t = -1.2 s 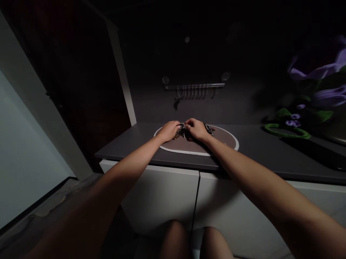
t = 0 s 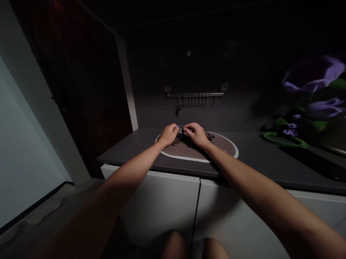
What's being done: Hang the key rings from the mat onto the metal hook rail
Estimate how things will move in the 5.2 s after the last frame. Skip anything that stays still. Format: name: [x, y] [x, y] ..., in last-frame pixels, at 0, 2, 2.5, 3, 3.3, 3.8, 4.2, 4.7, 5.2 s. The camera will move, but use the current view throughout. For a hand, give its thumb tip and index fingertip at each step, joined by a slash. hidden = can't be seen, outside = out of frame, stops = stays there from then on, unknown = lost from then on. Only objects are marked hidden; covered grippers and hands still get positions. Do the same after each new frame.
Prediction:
black-headed key on ring: [181, 132] [185, 108] [184, 109] stops
left hand: [178, 127]/[178, 131] [177, 130]/[179, 134] [177, 130]/[178, 134] [175, 129]/[177, 133] [176, 133]/[179, 132] [179, 135]/[183, 135] [178, 134]/[179, 136] [177, 130]/[179, 132] [179, 128]/[179, 129]
right hand: [184, 128]/[183, 129] [186, 100]/[185, 103] [186, 104]/[185, 106] [188, 108]/[186, 107] [188, 122]/[186, 121] [187, 135]/[185, 134] [187, 136]/[185, 135] [184, 135]/[183, 135] [182, 131]/[182, 131]

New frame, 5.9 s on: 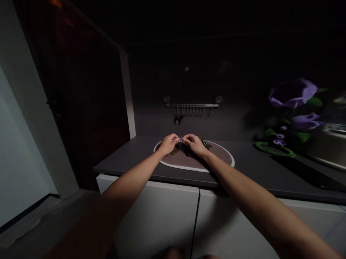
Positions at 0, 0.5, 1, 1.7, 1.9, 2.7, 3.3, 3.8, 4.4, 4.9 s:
key ring with dark and silver keys: [180, 142] [187, 135] [186, 120] [184, 117] stops
left hand: [178, 139]/[179, 140] [176, 140]/[177, 142] [176, 140]/[177, 142] [176, 140]/[177, 142] [175, 139]/[176, 142] [174, 138]/[175, 141] [175, 141]/[177, 142] [175, 146]/[177, 145] [174, 145]/[173, 146] [170, 139]/[171, 138]
right hand: [183, 139]/[183, 140] [186, 129]/[188, 132] [187, 115]/[187, 115] [186, 112]/[185, 113] [186, 114]/[185, 114] [186, 116]/[186, 115] [186, 124]/[185, 122] [186, 142]/[183, 140] stops

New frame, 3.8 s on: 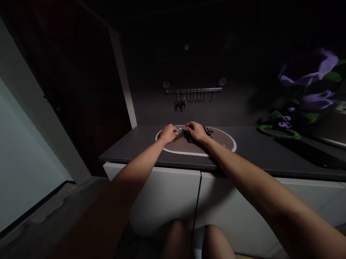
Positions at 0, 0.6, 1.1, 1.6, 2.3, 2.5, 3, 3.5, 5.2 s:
key ring with brown strap: [178, 135] [178, 135] [178, 134] [176, 134] [177, 132] [177, 132] [177, 133] [184, 132] hidden
left hand: [177, 133]/[179, 133] [176, 132]/[175, 134] [172, 126]/[173, 126] [170, 119]/[173, 120] [172, 119]/[174, 120] [171, 118]/[173, 119] [169, 117]/[172, 118] [175, 121]/[177, 122] [176, 125]/[178, 127]
right hand: [187, 129]/[185, 127] [187, 129]/[185, 128] [187, 128]/[185, 127] [182, 125]/[181, 121] [183, 125]/[181, 123] [183, 126]/[180, 123] [181, 123]/[181, 123] [186, 117]/[185, 118] unknown

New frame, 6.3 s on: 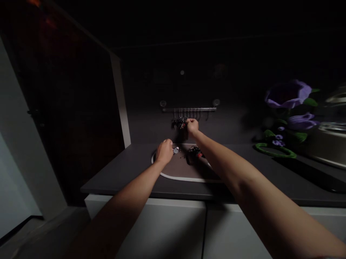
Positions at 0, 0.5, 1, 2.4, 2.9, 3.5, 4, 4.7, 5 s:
key ring with pink loop: [176, 150] [176, 150] [176, 150] [175, 149] [175, 146] [177, 151] [186, 151] [180, 149] [178, 147]
right hand: [187, 119]/[185, 120] [187, 123]/[190, 119] [185, 137]/[183, 134] [184, 147]/[181, 147] [179, 142]/[179, 141] [179, 140]/[179, 140] [182, 136]/[182, 138] [174, 148]/[173, 140] [175, 152]/[172, 138]

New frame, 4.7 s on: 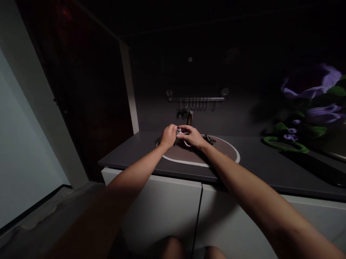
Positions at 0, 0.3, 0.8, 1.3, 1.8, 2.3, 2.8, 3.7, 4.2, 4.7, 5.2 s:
key ring with pink loop: [182, 136] [181, 134] [183, 136] [183, 141] [190, 132] [196, 115] stops
left hand: [176, 127]/[177, 130] [174, 126]/[175, 130] [174, 127]/[176, 130] [178, 127]/[179, 131] [175, 127]/[177, 129] [175, 129]/[177, 131] [175, 129]/[177, 131] [171, 127]/[174, 129] [172, 129]/[174, 130] [178, 138]/[177, 137] [174, 135]/[176, 137]
right hand: [178, 135]/[177, 128] [178, 139]/[176, 127] [182, 130]/[178, 130] [181, 130]/[180, 131] [189, 123]/[189, 124] [199, 108]/[198, 109] unknown

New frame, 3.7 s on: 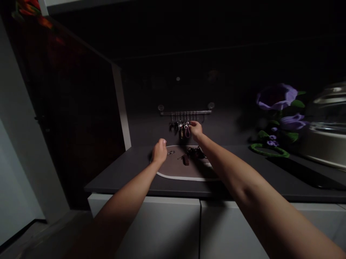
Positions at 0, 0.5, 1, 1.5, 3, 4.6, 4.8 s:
small silver key ring: [171, 153] [171, 153] [171, 153] [170, 152] [173, 150] [192, 124] [191, 124]
left hand: [164, 141]/[167, 143] [165, 143]/[167, 143] [171, 151]/[170, 150] [168, 148]/[169, 150] [170, 145]/[171, 145] [175, 148]/[176, 152] [175, 148]/[176, 152]
right hand: [188, 126]/[189, 121] [185, 133]/[184, 129] [178, 150]/[176, 149] [178, 151]/[176, 151] [176, 144]/[175, 145] [192, 119]/[192, 119] unknown

